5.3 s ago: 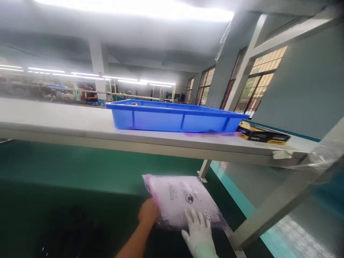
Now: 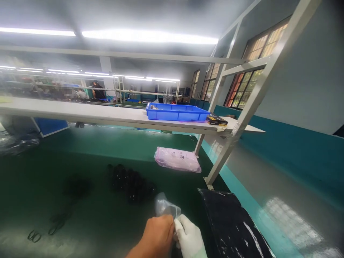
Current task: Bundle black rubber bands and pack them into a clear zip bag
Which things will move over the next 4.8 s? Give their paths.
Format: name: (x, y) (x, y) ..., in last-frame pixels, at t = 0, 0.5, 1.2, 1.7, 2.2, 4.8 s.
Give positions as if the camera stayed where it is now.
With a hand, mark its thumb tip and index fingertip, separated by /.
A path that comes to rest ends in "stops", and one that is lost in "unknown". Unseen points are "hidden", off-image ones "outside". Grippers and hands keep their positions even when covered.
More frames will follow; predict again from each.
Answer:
clear zip bag: (167, 211) (173, 203) (156, 246) (148, 251) (149, 257) hidden
left hand: (171, 221)/(169, 229) (154, 189)/(153, 196) (123, 234)/(120, 233) (122, 224)/(117, 231) (120, 217)/(116, 223) unknown
right hand: (176, 217)/(177, 229) (196, 197)/(191, 192) outside outside/(174, 252) (193, 238)/(187, 232) unknown

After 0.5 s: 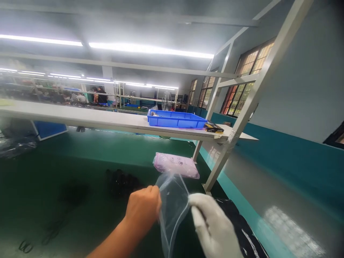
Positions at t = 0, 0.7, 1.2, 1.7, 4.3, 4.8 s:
clear zip bag: (173, 208) (155, 254) outside outside hidden (173, 235)
left hand: (155, 193)/(153, 201) (122, 243)/(118, 241) (119, 232)/(114, 241) (118, 224)/(113, 232) unknown
right hand: (195, 201)/(190, 196) outside outside (192, 246)/(186, 240) unknown

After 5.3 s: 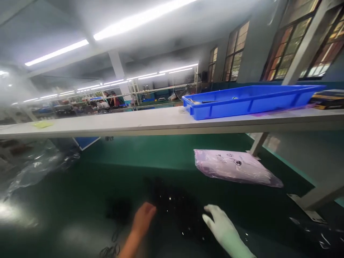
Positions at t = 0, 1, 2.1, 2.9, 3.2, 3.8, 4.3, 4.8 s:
left hand: (155, 209)/(154, 213) (143, 232)/(143, 224) outside outside outside outside outside outside

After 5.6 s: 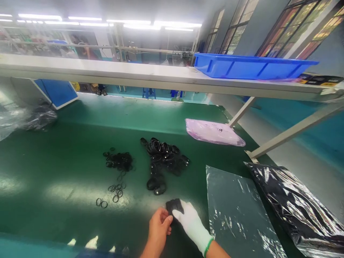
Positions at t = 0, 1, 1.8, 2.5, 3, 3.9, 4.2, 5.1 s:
bundle of black rubber bands: (174, 209) (172, 213) (173, 211) (173, 210) (169, 212) (169, 213) (169, 215) hidden
coil of black rubber bands: (153, 184) (153, 184) (155, 186) (151, 207) (159, 215) hidden hidden hidden
left hand: (170, 218)/(167, 218) (169, 231)/(167, 202) (148, 194)/(151, 183) (147, 217)/(151, 195) (158, 229)/(161, 202) (162, 233)/(163, 202) (164, 233)/(163, 204) (151, 191)/(156, 190)
right hand: (176, 211)/(175, 205) (177, 211)/(178, 201) (173, 216)/(176, 204) stops

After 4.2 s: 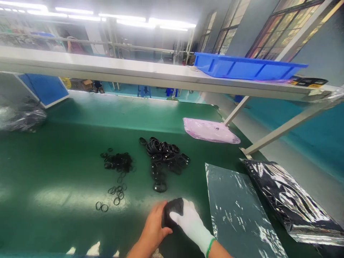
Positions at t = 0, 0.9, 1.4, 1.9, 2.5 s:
coil of black rubber bands: (160, 187) (161, 187) (157, 198) (159, 216) hidden
left hand: (169, 232)/(166, 202) (154, 191)/(158, 190) (158, 205)/(151, 192) (156, 233)/(158, 203) (163, 233)/(161, 202)

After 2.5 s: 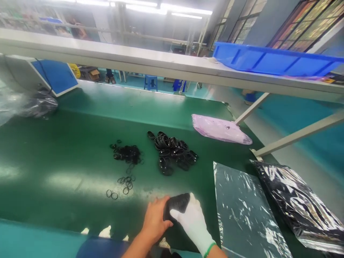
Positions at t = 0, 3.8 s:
clear zip bag: (246, 209) (273, 215)
left hand: (170, 225)/(169, 197) (266, 231)/(264, 230)

